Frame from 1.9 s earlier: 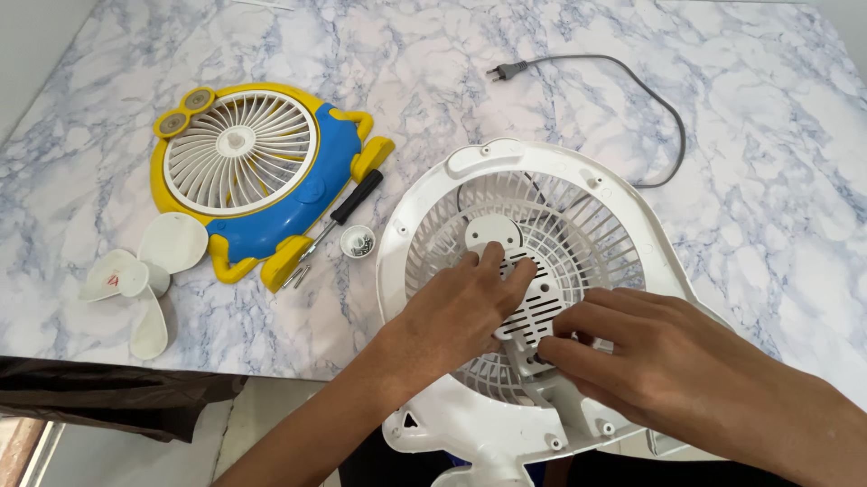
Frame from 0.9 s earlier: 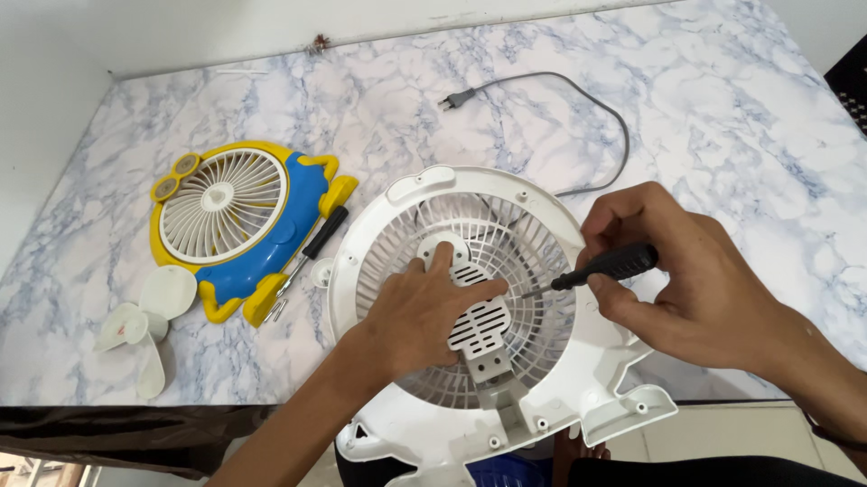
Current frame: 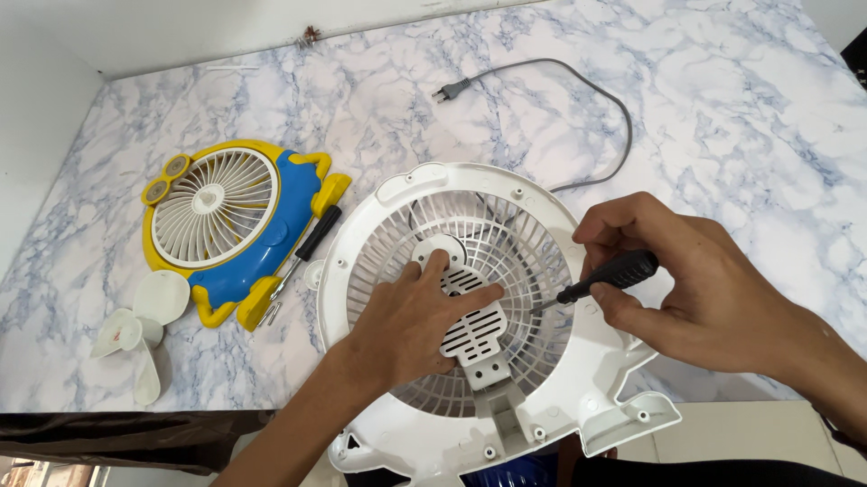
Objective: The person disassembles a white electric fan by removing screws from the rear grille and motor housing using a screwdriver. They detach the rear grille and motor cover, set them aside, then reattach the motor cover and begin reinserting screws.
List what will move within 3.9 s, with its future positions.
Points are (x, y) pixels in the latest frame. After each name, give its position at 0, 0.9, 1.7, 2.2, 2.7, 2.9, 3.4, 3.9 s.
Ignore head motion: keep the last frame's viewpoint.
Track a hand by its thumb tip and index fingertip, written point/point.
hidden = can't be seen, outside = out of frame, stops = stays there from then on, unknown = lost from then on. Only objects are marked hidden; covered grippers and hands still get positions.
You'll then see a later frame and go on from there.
black-handled screwdriver: (593, 283) (578, 286) (577, 297) (574, 299) (573, 300) (571, 300) (579, 308) (576, 313)
left hand: (456, 372)/(504, 289) (450, 376)/(503, 299) (454, 373)/(497, 280) (447, 373)/(486, 304) (443, 371)/(483, 306) (455, 318)/(534, 282) (452, 329)/(509, 294) (455, 346)/(508, 294)
right hand: (605, 295)/(588, 239) (592, 293)/(570, 238) (596, 291)/(583, 254) (599, 295)/(581, 258) (595, 299)/(572, 269) (589, 301)/(564, 271) (595, 315)/(567, 279) (597, 318)/(564, 282)

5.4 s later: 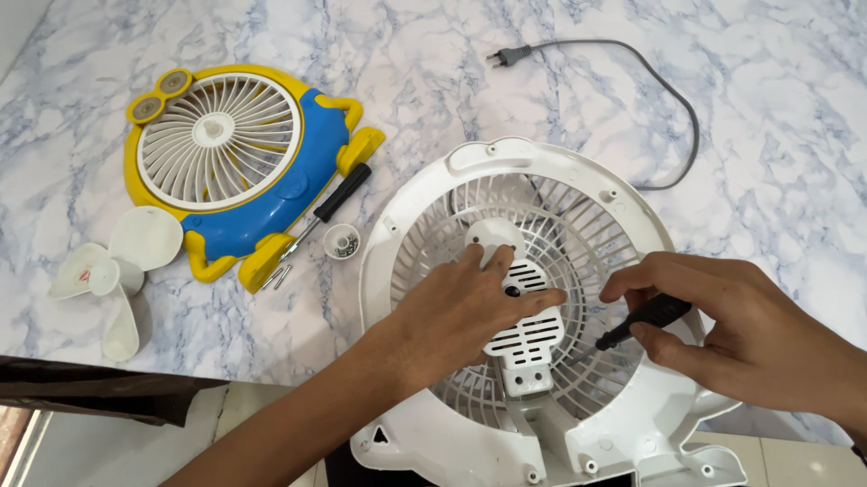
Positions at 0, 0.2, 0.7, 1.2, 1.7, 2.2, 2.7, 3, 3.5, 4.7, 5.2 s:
black-handled screwdriver: (625, 331) (625, 333) (632, 337) (632, 347) (633, 343) (620, 327) (604, 347) (568, 360) (566, 370) (558, 398) (561, 389)
left hand: (486, 352)/(569, 292) (499, 316)/(562, 294) (496, 309)/(567, 299) (496, 312)/(565, 305) (489, 313)/(576, 296) (460, 283)/(494, 223) (424, 272)/(443, 221) (428, 275)/(444, 243) (427, 292)/(435, 261) (554, 424)/(577, 313) (571, 410)/(573, 310)
right hand: (644, 338)/(615, 306) (647, 339)/(617, 304) (638, 346)/(610, 308) (639, 354)/(609, 314) (644, 351)/(614, 313) (649, 350)/(622, 306) (629, 355)/(604, 320) (605, 386)/(590, 361) (603, 430)/(535, 378) (561, 433)/(555, 391) (545, 417)/(572, 380)

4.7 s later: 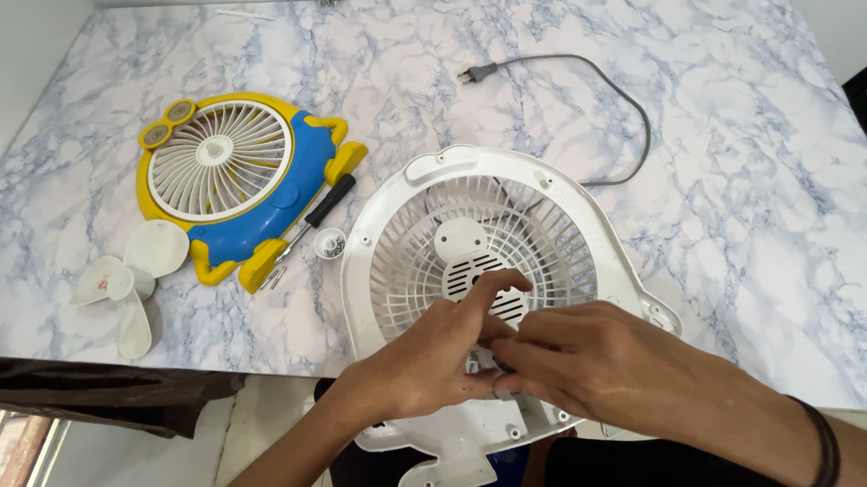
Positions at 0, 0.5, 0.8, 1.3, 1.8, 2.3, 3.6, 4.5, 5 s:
black-handled screwdriver: (504, 363) (507, 355) (506, 358) (505, 361) (504, 365) hidden hidden (581, 333) (579, 326)
left hand: (508, 391)/(523, 290) (522, 376)/(520, 287) (502, 379)/(521, 288) (522, 388)/(525, 295) (518, 391)/(516, 292) (509, 395)/(531, 312) (502, 396)/(542, 305) (478, 320)/(530, 301) (473, 325)/(533, 300)
right hand: (508, 393)/(501, 357) (493, 380)/(517, 347) (551, 384)/(491, 360) (496, 400)/(533, 362) (521, 397)/(526, 366) (538, 411)/(519, 367) (556, 402)/(487, 374) (591, 352)/(598, 325) (587, 343)/(598, 318)

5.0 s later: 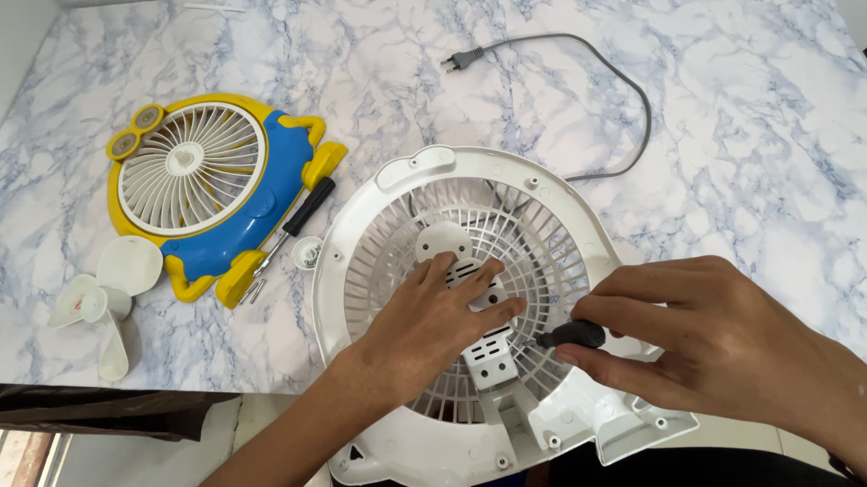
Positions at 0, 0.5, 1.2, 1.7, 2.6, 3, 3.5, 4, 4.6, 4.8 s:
black-handled screwdriver: (562, 337) (535, 361) (505, 363) hidden hidden hidden hidden hidden hidden hidden
left hand: (458, 332)/(519, 303) (462, 320)/(523, 295) (444, 317)/(535, 254) (286, 381)/(269, 368) (418, 434)/(413, 389) (427, 435)/(423, 393) (441, 445)/(431, 398) (449, 455)/(428, 400) (456, 455)/(437, 403) (458, 457)/(439, 405)
right hand: (571, 356)/(582, 327) (549, 383)/(544, 352) (519, 386)/(512, 356) (501, 415)/(468, 379) (510, 377)/(514, 378) (510, 373)/(517, 364) (514, 384)/(524, 389) (528, 380)/(531, 374) (513, 391)/(519, 389) (533, 392)/(541, 390)

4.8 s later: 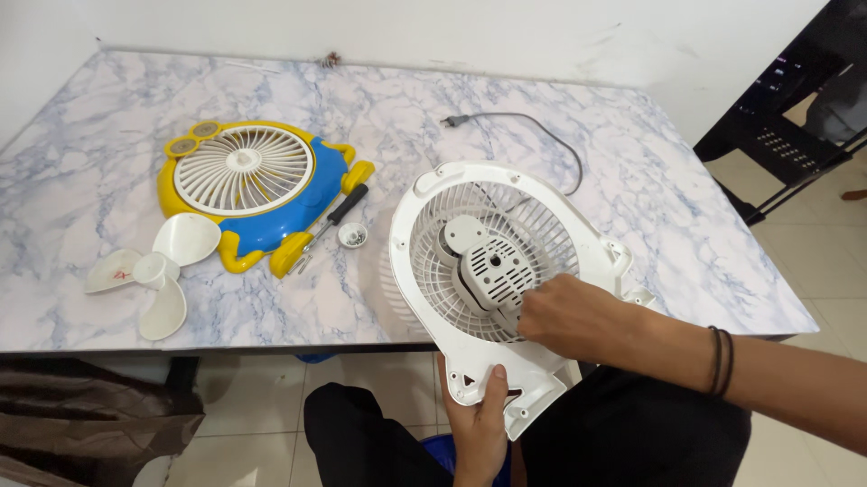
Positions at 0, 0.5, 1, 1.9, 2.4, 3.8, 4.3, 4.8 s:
black-handled screwdriver: hidden hidden (525, 233) (514, 249) (541, 232) (537, 213) (556, 212) (556, 210)
white fan rear grille housing: (499, 271) (498, 280) (488, 303) (502, 306) (496, 306) (501, 265) stops
white slotted motor cover: (492, 265) (492, 265) (492, 265) (496, 262) (514, 255) (505, 238) (515, 228) (514, 223)
left hand: (498, 370)/(476, 341) (507, 380)/(472, 346) (489, 387)/(464, 373) (462, 411)/(445, 399) (456, 392)/(442, 381) (561, 291)/(562, 276) (548, 292)/(550, 272) (546, 287)/(545, 275)
right hand: (544, 326)/(549, 325) (546, 317)/(543, 318) (501, 276)/(509, 239) (509, 296)/(507, 251) (548, 246)/(535, 262) (559, 222)/(506, 231) (563, 226)/(547, 235) (556, 222)/(548, 231)

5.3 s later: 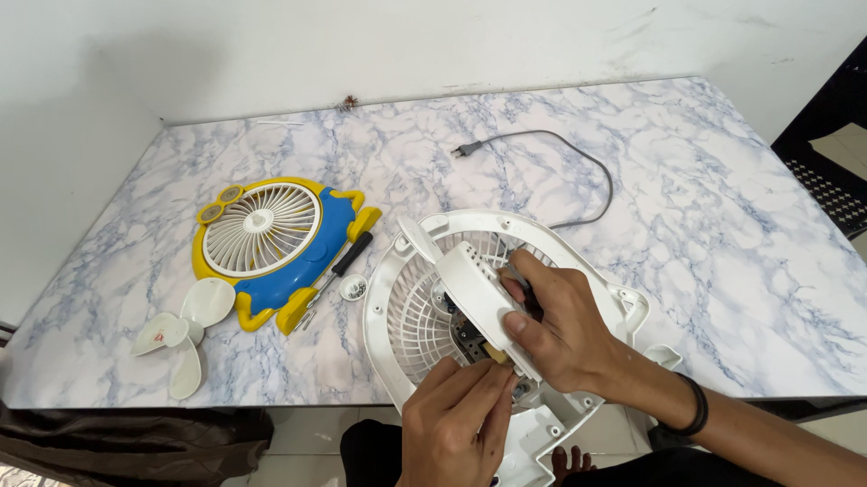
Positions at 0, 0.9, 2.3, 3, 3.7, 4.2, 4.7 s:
black-handled screwdriver: (528, 298) (483, 319) (483, 371) (509, 333) (497, 345) (515, 347) (507, 357)
white slotted motor cover: (474, 289) (420, 299) (377, 311) (418, 304) (419, 301) (428, 304) (417, 301)
left hand: (510, 379)/(506, 364) (412, 360)/(437, 303) (372, 386)/(397, 315) (455, 357)/(438, 311) (456, 355)/(428, 300) (467, 362)/(441, 305) (455, 356)/(428, 296)
right hand: (507, 313)/(525, 302) (472, 335)/(480, 331) (477, 430)/(463, 395) (500, 349)/(485, 341) (512, 362)/(505, 359) (502, 356)/(502, 356) (508, 371)/(488, 351)

